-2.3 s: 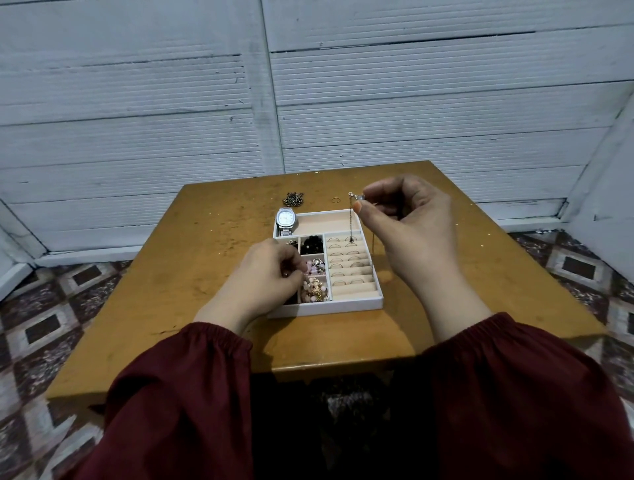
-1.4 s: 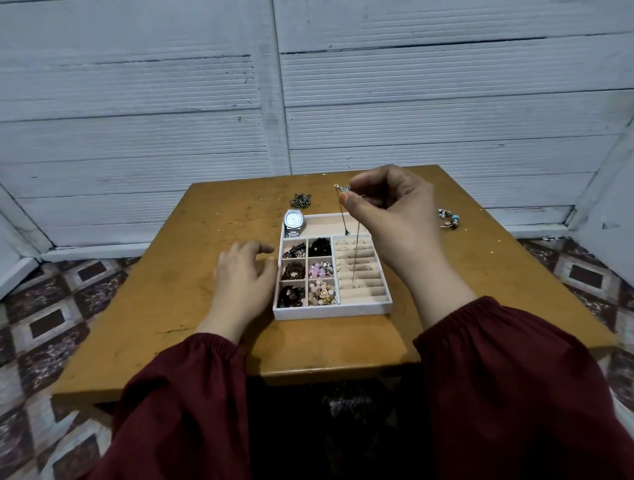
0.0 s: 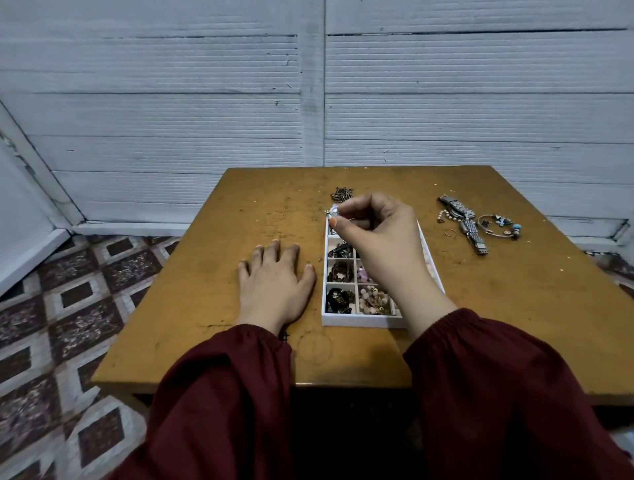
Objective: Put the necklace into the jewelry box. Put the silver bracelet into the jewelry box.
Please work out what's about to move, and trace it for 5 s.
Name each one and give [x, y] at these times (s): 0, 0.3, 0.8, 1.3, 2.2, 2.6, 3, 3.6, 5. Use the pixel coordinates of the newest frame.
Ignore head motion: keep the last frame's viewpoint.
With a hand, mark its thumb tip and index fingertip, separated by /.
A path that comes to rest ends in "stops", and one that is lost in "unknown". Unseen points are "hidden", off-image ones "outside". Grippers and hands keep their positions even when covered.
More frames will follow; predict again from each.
thin chain necklace: [331, 218] [335, 236] [335, 261] [334, 270] [340, 271] stops
silver beaded bracelet: [444, 214] [444, 214] [444, 214] [444, 214] [444, 214] [444, 214] [444, 214] [444, 214] [456, 218]
left hand: [309, 261]/[295, 241] [309, 261]/[296, 241] [310, 262]/[295, 241] [309, 261]/[295, 241] [306, 261]/[295, 247] [346, 227]/[342, 224] [440, 216]/[437, 212] [461, 220]/[450, 221] [451, 210]/[440, 215]
right hand: [331, 219]/[339, 212] [337, 233]/[344, 227] [337, 256]/[344, 255] [337, 266]/[336, 269] [362, 250]/[357, 251] [408, 250]/[407, 249] [491, 245]/[490, 242] [502, 226]/[495, 220] [497, 208]/[496, 211]

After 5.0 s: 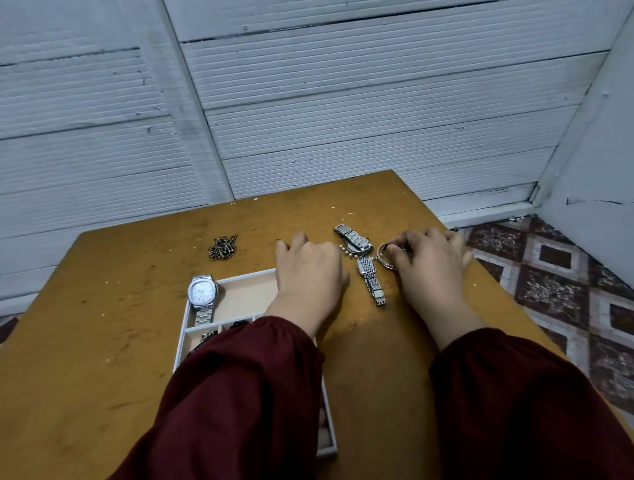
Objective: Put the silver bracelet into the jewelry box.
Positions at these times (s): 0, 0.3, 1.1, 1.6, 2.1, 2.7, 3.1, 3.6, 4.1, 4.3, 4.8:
silver beaded bracelet: [353, 254] [360, 257] [389, 238] [357, 272] [251, 348] [158, 361] [144, 351] [158, 338] [179, 344] [187, 346] [190, 341]
thin ring: hidden hidden hidden [301, 276] [179, 312] [132, 358] [132, 355] stops
left hand: [338, 254]/[330, 259] [335, 249]/[326, 254] [336, 249]/[335, 261] [286, 268]/[293, 289] [159, 323]/[174, 333] [101, 374]/[118, 373] [100, 375]/[116, 371] stops
right hand: [391, 240]/[392, 239] [392, 230]/[390, 228] [403, 203]/[399, 204] [377, 205]/[372, 209] [251, 253]/[240, 262] [141, 283]/[138, 288] [125, 282]/[120, 288] [153, 275]/[137, 282] [173, 302]/[169, 309] [180, 307]/[179, 308] [175, 299]/[176, 297]

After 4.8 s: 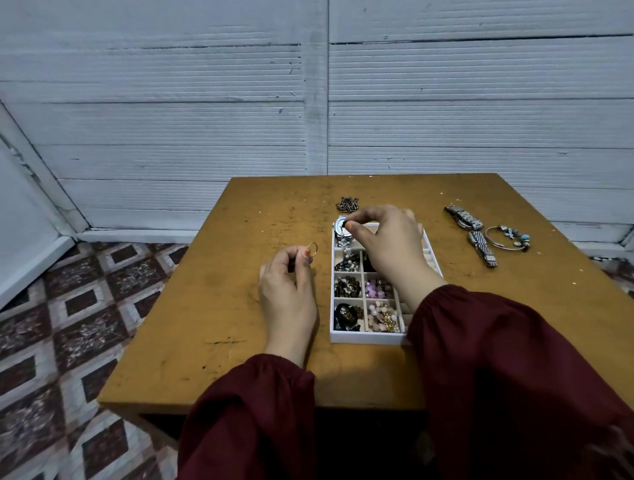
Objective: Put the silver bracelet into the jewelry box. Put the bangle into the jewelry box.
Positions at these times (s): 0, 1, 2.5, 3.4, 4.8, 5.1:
thin ring: [312, 247] [312, 248] [414, 316] [419, 322] hidden hidden
left hand: [301, 250]/[309, 252] [300, 250]/[309, 251] [411, 301]/[407, 299] [418, 305]/[408, 311] [439, 273]/[439, 278] [478, 246]/[471, 252]
right hand: [348, 217]/[346, 218] [343, 242]/[342, 235] [464, 312]/[457, 284] [465, 313]/[459, 285] [470, 312]/[463, 291] [491, 281]/[484, 270]

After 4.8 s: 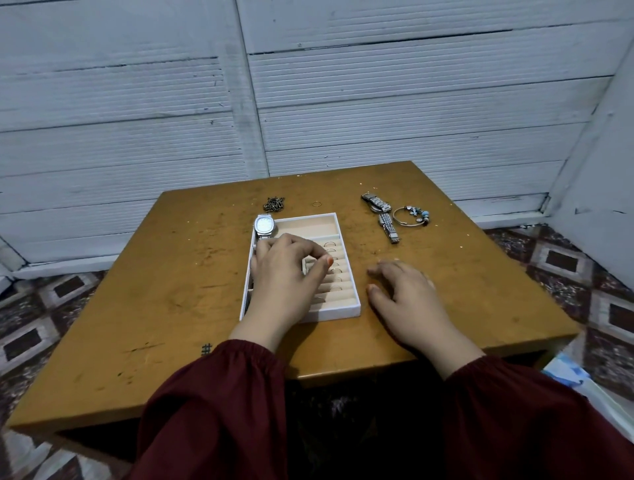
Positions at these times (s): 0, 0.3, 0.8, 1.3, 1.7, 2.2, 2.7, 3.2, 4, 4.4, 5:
charm bangle with blue beads: [410, 216] [410, 216] [410, 216] [410, 216] [409, 214] [408, 214] [408, 209] [406, 211] [345, 197] [321, 203] [321, 223]
silver watch with rectangular face: [388, 228] [388, 228] [388, 228] [394, 234] [391, 227] [388, 218] [387, 220] [378, 208] [277, 190] [265, 189] [271, 195]
left hand: [330, 252]/[330, 256] [361, 224]/[359, 230] [378, 203]/[380, 204] [393, 217]/[382, 214] [384, 212]/[376, 218] [387, 213]/[378, 216] [388, 223]/[384, 217] [374, 206]/[377, 205] [274, 191]/[276, 185] [261, 189]/[261, 182] [267, 197]/[266, 190]
right hand: [369, 283]/[366, 266] [385, 254]/[379, 245] [433, 222]/[423, 208] [428, 218]/[420, 204] [411, 218]/[411, 210] [404, 215]/[406, 217] [413, 206]/[412, 209] [416, 207]/[415, 209] [357, 190]/[354, 189] [334, 187]/[331, 191] [325, 203]/[324, 214]

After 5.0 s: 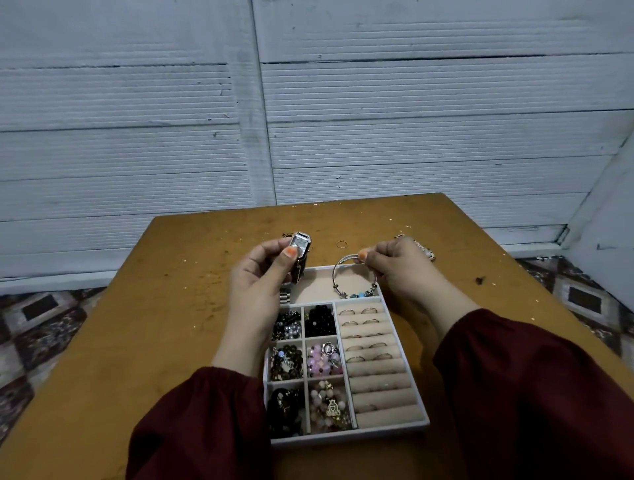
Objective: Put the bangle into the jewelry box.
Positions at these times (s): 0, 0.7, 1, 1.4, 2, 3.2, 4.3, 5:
silver watch with rectangular face: [299, 249] [306, 250] [304, 248] [305, 248] [305, 249] [306, 247] [298, 245] [316, 254]
left hand: [293, 251]/[293, 242] [299, 250]/[298, 241] [299, 249]/[297, 239] [299, 250]/[298, 241] [299, 250]/[298, 240] [302, 249]/[299, 237] [294, 248]/[291, 236] [310, 256]/[310, 246]
right hand: [361, 253]/[359, 267] [355, 261]/[344, 260] [332, 269]/[326, 265] [366, 261]/[363, 265] [357, 269]/[347, 263] [362, 283]/[361, 275] [313, 280]/[331, 264] [371, 263]/[363, 260]

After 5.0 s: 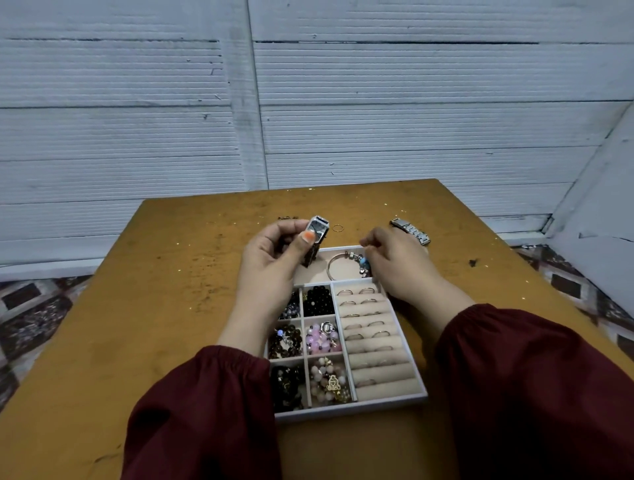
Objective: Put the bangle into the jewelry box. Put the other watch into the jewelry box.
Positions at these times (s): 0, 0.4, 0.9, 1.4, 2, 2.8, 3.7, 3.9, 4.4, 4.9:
silver watch with rectangular face: [317, 233] [319, 249] [325, 251] [326, 255] [325, 258] [326, 260] [335, 255] stops
left hand: [311, 235]/[311, 224] [311, 243]/[308, 224] [320, 247]/[324, 238] [316, 255]/[326, 246] [310, 248]/[320, 244] [304, 243]/[312, 232] [376, 226]/[387, 219] [366, 211]/[376, 201] [347, 207]/[351, 206] [341, 221]/[342, 221]
right hand: [369, 245]/[361, 242] [391, 274]/[382, 253] [392, 273]/[383, 253] [393, 273]/[384, 256] [392, 273]/[383, 255] [390, 273]/[383, 255] [416, 250]/[422, 230] [403, 239]/[421, 221] [415, 220]/[416, 227] [421, 218]/[419, 225]

